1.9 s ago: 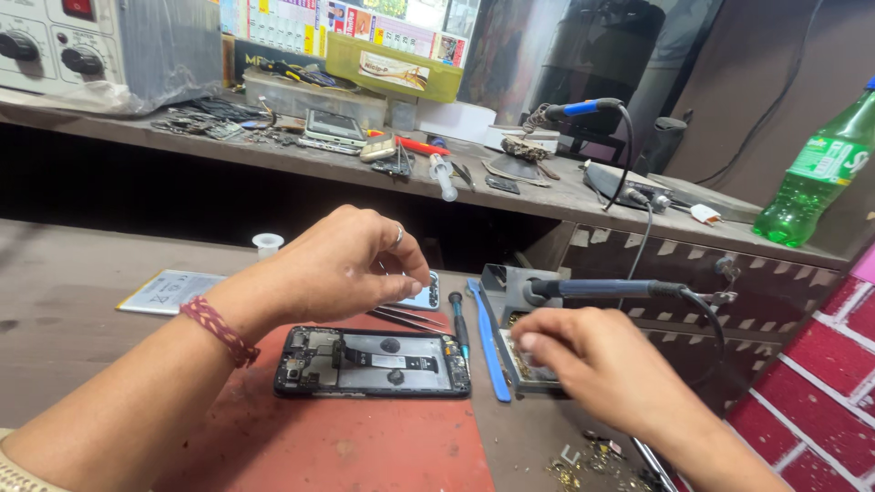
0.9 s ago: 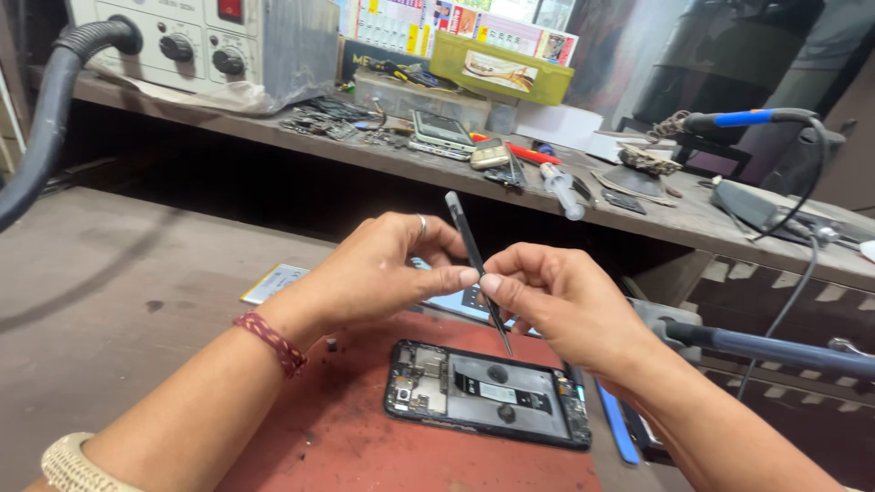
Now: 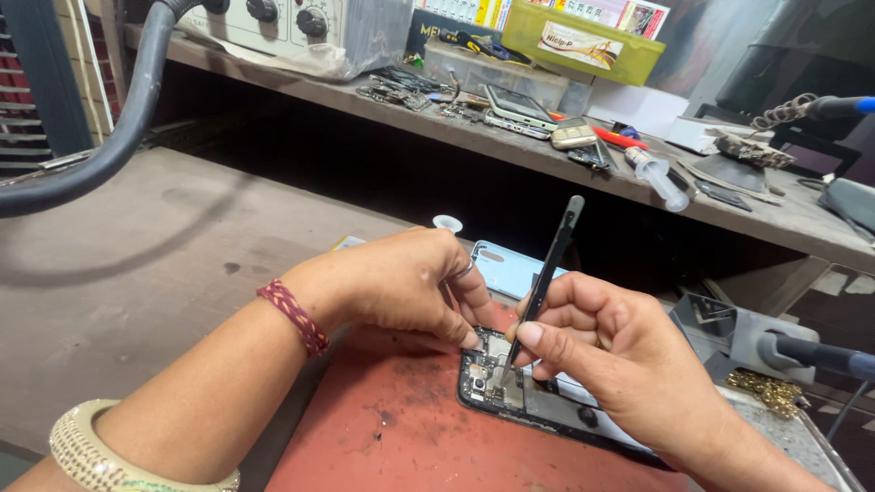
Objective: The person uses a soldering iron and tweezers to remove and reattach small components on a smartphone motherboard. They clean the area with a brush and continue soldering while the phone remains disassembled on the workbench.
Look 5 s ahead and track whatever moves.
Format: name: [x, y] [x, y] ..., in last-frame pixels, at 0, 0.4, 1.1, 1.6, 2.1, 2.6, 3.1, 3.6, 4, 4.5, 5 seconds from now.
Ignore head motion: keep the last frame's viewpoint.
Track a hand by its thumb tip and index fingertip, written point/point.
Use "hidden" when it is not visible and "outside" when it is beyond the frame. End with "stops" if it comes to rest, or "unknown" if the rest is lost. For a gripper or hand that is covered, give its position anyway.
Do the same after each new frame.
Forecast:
left hand: [465, 348]/[484, 327] [461, 364]/[481, 334] [460, 371]/[475, 335] [458, 372]/[472, 332] [466, 385]/[475, 370] [468, 402]/[481, 384] [466, 395]/[478, 373] [466, 392]/[470, 363] [475, 387]/[480, 365] [464, 402]/[465, 340] [463, 401]/[474, 339]
right hand: [517, 328]/[512, 314] [514, 329]/[500, 318] [511, 326]/[499, 315] [514, 324]/[505, 314] [534, 316]/[525, 311] [522, 322]/[510, 313] [520, 325]/[508, 314] [517, 325]/[507, 311] [515, 325]/[501, 306] [524, 329]/[511, 305] [514, 342]/[505, 313]

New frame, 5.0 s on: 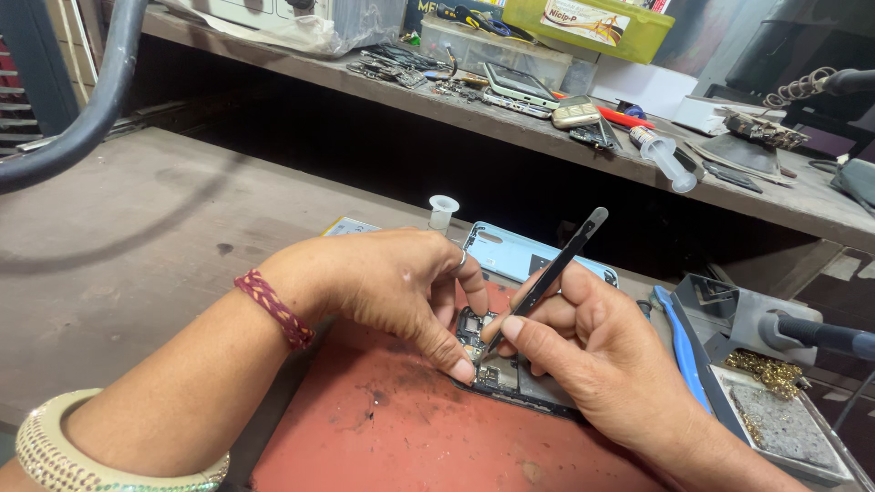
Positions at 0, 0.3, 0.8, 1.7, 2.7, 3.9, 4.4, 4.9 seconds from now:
black tweezers: [543, 284] [541, 287] [544, 282] [558, 278] [553, 275] [564, 275] [548, 281] [540, 286]
left hand: [461, 385]/[473, 323] [459, 384]/[472, 319] [460, 378]/[459, 336] [472, 361]/[471, 358] [473, 359]/[468, 353] [463, 334]/[465, 332] [434, 347]/[437, 323] [446, 371]/[460, 326]
right hand: [513, 327]/[505, 297] [507, 324]/[504, 308] [516, 323]/[512, 310] [532, 304]/[526, 295] [521, 306]/[512, 292] [532, 305]/[531, 295] [515, 321]/[510, 297] [515, 327]/[499, 290]

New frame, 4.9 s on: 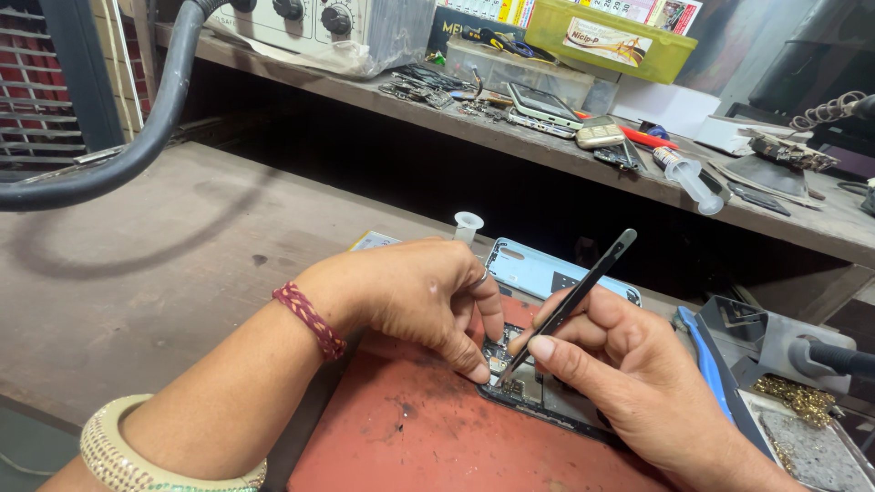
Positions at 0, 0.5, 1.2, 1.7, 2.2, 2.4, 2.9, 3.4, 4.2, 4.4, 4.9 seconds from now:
left hand: [474, 387]/[486, 343] [473, 386]/[483, 345] [476, 384]/[482, 346] [474, 385]/[481, 346] [473, 384]/[480, 345] [474, 385]/[480, 346] [475, 384]/[481, 345] [470, 384]/[476, 343] [471, 383]/[478, 345] [478, 371]/[483, 337] [466, 375]/[505, 328]
right hand: [542, 345]/[525, 308] [543, 342]/[531, 315] [534, 342]/[523, 313] [535, 345]/[524, 320] [540, 346]/[533, 324] [536, 344]/[532, 323] [533, 345]/[527, 320] [532, 345]/[525, 322] [537, 343]/[532, 321] [538, 340]/[537, 317] [533, 348]/[520, 320]

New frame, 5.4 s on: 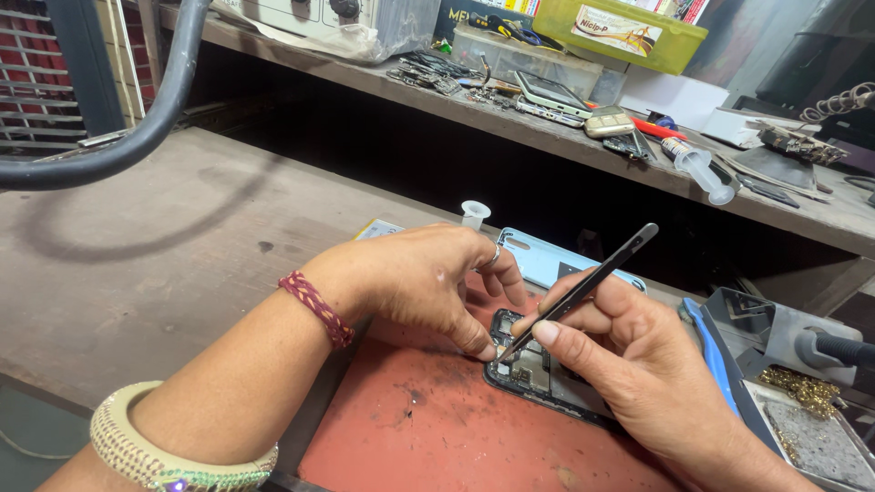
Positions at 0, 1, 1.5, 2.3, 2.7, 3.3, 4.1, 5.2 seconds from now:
black tweezers: [577, 292] [575, 293] [571, 296] [559, 280] [563, 280] stops
right hand: [545, 329]/[534, 312] [541, 331]/[533, 309] [532, 329]/[524, 307] [531, 317]/[519, 302] [534, 320]/[528, 304] [531, 319]/[521, 302] [534, 323]/[524, 310] [540, 319]/[530, 306]

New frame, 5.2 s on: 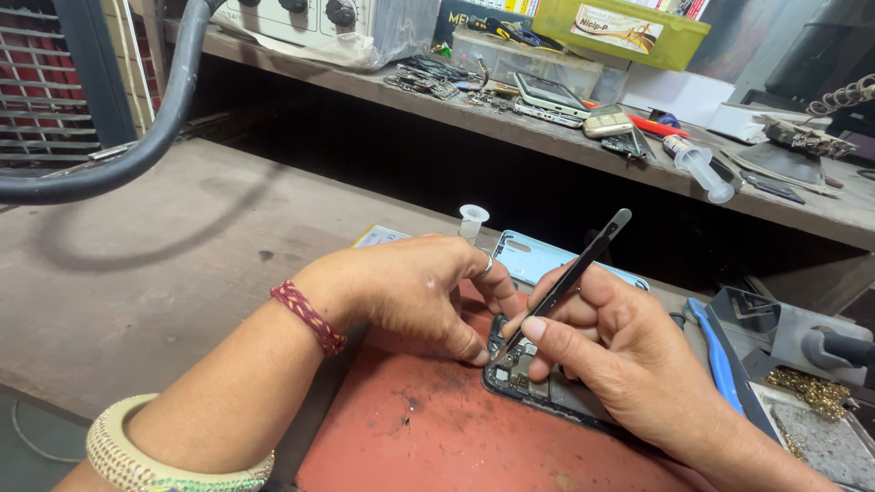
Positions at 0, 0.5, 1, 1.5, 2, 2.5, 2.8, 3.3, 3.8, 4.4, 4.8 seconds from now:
left hand: [474, 364]/[505, 326] [471, 366]/[505, 325] [473, 366]/[506, 330] [473, 364]/[504, 327] [473, 366]/[503, 330] [479, 380]/[507, 334] [476, 378]/[503, 334] [483, 379]/[510, 335] [482, 392]/[515, 332] stops
right hand: [533, 325]/[523, 312] [532, 327]/[522, 314] [527, 330]/[517, 320] [531, 325]/[522, 314] [533, 336]/[517, 313] [530, 333]/[519, 315] [530, 338]/[517, 315] [532, 336]/[520, 311] [553, 337]/[542, 311] [549, 341]/[543, 325] [550, 343]/[542, 320]

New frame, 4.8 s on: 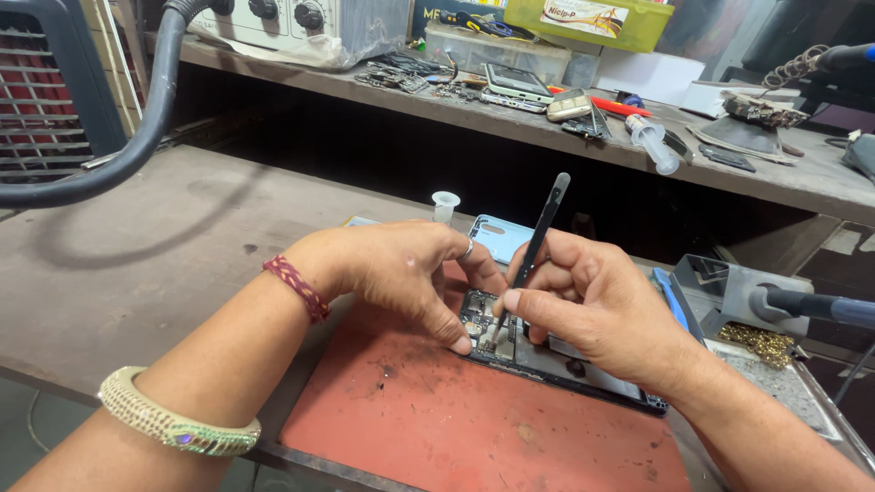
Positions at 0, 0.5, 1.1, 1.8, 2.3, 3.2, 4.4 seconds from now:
left hand: [455, 355]/[487, 300] [466, 365]/[507, 289] [465, 370]/[503, 301] [465, 365]/[498, 304] [464, 366]/[496, 306] [461, 365]/[493, 307] [467, 368]/[502, 312]

